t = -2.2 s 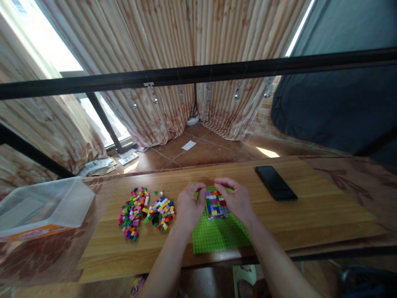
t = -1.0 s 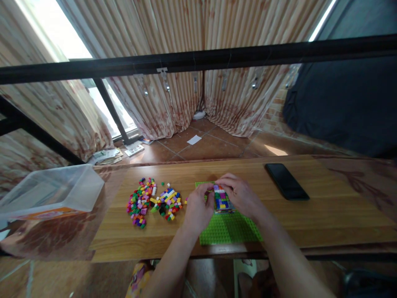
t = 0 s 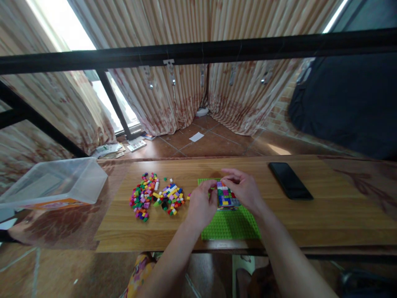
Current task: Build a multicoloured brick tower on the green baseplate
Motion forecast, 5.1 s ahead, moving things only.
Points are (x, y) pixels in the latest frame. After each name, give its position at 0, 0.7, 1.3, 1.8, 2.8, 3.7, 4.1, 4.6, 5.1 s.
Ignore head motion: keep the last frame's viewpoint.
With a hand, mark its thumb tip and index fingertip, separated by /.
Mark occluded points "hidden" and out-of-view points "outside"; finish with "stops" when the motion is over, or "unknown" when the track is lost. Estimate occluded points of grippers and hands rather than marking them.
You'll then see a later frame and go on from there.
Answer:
small orange brick: hidden hidden hidden hidden (211, 186) (224, 183) stops
left hand: (214, 192)/(220, 185) (189, 187)/(194, 183) (171, 205)/(178, 206) (183, 205)/(187, 208) (212, 183)/(212, 189) (214, 188)/(214, 189) (223, 196)/(220, 190) (223, 199)/(221, 191) (228, 216)/(221, 190)
right hand: (222, 180)/(220, 171) (237, 169)/(233, 169) (233, 174)/(230, 173) (233, 173)/(230, 172) (213, 187)/(209, 188) (226, 181)/(222, 184) (224, 182)/(222, 184) (223, 182)/(223, 184) (234, 173)/(229, 178)

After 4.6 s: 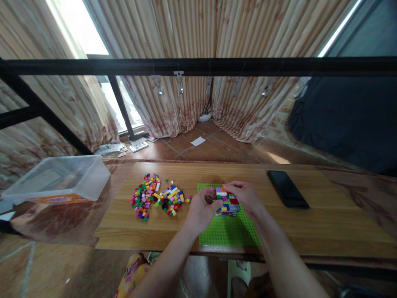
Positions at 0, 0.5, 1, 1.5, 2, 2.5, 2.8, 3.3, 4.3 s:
left hand: (223, 202)/(221, 194) (227, 219)/(221, 194) (213, 213)/(217, 192) (166, 190)/(168, 181) (148, 189)/(151, 181) (151, 188)/(156, 186) (157, 195)/(161, 193) (162, 202)/(167, 195) (173, 194)/(180, 195)
right hand: (223, 186)/(223, 188) (233, 178)/(228, 183) (236, 177)/(230, 179) (195, 205)/(191, 206) (180, 200)/(179, 194) (181, 205)/(172, 206) (181, 197)/(177, 194) (184, 199)/(179, 193) (180, 199)/(173, 199)

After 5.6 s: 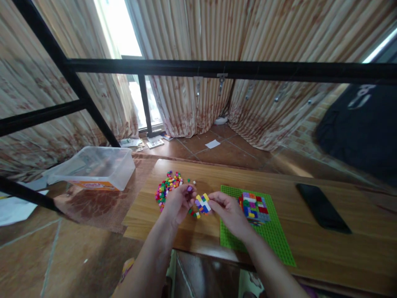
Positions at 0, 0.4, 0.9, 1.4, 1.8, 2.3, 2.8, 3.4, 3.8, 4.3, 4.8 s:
blue, yellow, white and purple brick cluster: (203, 204) (209, 198) (211, 205) (214, 202) (209, 201) (210, 201) (208, 200) (219, 201) stops
long yellow brick: hidden hidden hidden (220, 197) (223, 195) (221, 195) (269, 191) (263, 193) (262, 194) stops
left hand: (191, 186)/(192, 187) (209, 186)/(206, 195) (212, 190)/(208, 202) (213, 186)/(211, 198) (213, 186)/(214, 196) (221, 192)/(216, 196) (218, 191)/(214, 195) (229, 190)/(224, 195) stops
right hand: (207, 201)/(206, 203) (211, 195)/(212, 198) (211, 195)/(211, 199) (222, 190)/(221, 192) (224, 192)/(222, 190) (220, 196)/(216, 195) (272, 190)/(274, 192) (269, 194)/(267, 194) (266, 196)/(265, 196) (263, 194)/(264, 195) (261, 195)/(258, 193)

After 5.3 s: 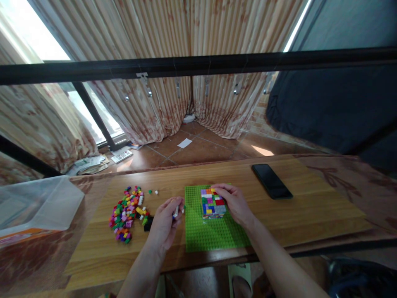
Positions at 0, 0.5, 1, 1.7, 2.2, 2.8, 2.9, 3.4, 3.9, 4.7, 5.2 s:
blue, yellow, white and purple brick cluster: (176, 212) (179, 213) (180, 211) (173, 212) (170, 210) (169, 206) (169, 207) (162, 211) stops
small white brick: hidden hidden hidden (174, 213) (179, 203) (177, 202) (177, 202) (175, 208) (188, 206) (220, 191) (218, 192)
left hand: (184, 199)/(182, 205) (187, 200)/(186, 205) (186, 201)/(188, 202) (173, 202)/(177, 199) (165, 205)/(166, 203) (176, 203)/(177, 207) (175, 203)/(175, 209) (173, 202)/(174, 209) (169, 201)/(166, 212) stops
right hand: (214, 189)/(212, 188) (213, 189)/(212, 190) (221, 183)/(217, 180) (173, 219)/(171, 210) (177, 209)/(178, 201) (177, 206)/(176, 199) (176, 207)/(175, 199) (171, 214)/(168, 206) (183, 212)/(180, 201) (219, 192)/(217, 191) (222, 194)/(221, 192)

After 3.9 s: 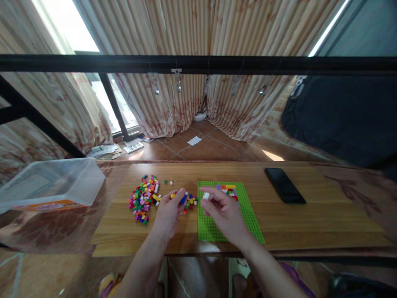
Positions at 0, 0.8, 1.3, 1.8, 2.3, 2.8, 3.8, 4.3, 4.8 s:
blue, yellow, white and purple brick cluster: (180, 199) (182, 197) (180, 197) (180, 200) (176, 201) (181, 198) (166, 199) (177, 195) (177, 195)
small white brick: (206, 196) (234, 187) (232, 188) (187, 212) hidden hidden hidden hidden hidden
small blue brick: hidden hidden hidden hidden (181, 199) (185, 202) (195, 209) (204, 204) (242, 183)
left hand: (190, 189)/(184, 200) (191, 188)/(184, 198) (189, 189)/(183, 199) (181, 190)/(183, 193) (178, 193)/(178, 195) (187, 197)/(188, 197) (166, 199)/(169, 197) (163, 201)/(166, 196) (167, 194)/(169, 194)
right hand: (202, 200)/(199, 191) (234, 188)/(231, 187) (236, 190)/(235, 188) (193, 212)/(187, 215) (186, 205)/(181, 199) (188, 206)/(184, 203) (195, 214)/(190, 209) (208, 206)/(196, 198) (247, 180)/(241, 181)

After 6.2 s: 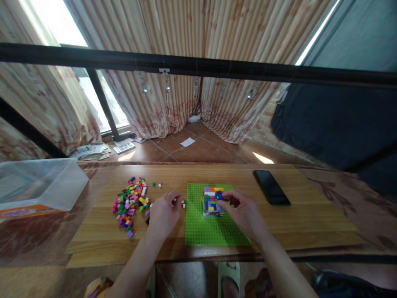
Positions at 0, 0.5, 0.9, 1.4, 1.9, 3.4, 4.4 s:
left hand: (178, 198)/(181, 199) (184, 198)/(187, 194) (214, 210)/(214, 192) (219, 209)/(218, 192) (221, 210)/(220, 192) (179, 199)/(183, 200) (190, 190)/(190, 191)
right hand: (221, 201)/(221, 199) (222, 192)/(221, 194) (222, 191)/(223, 192) (220, 187)/(220, 190) (220, 188)/(220, 190) (226, 184)/(223, 188) (207, 199)/(205, 194)

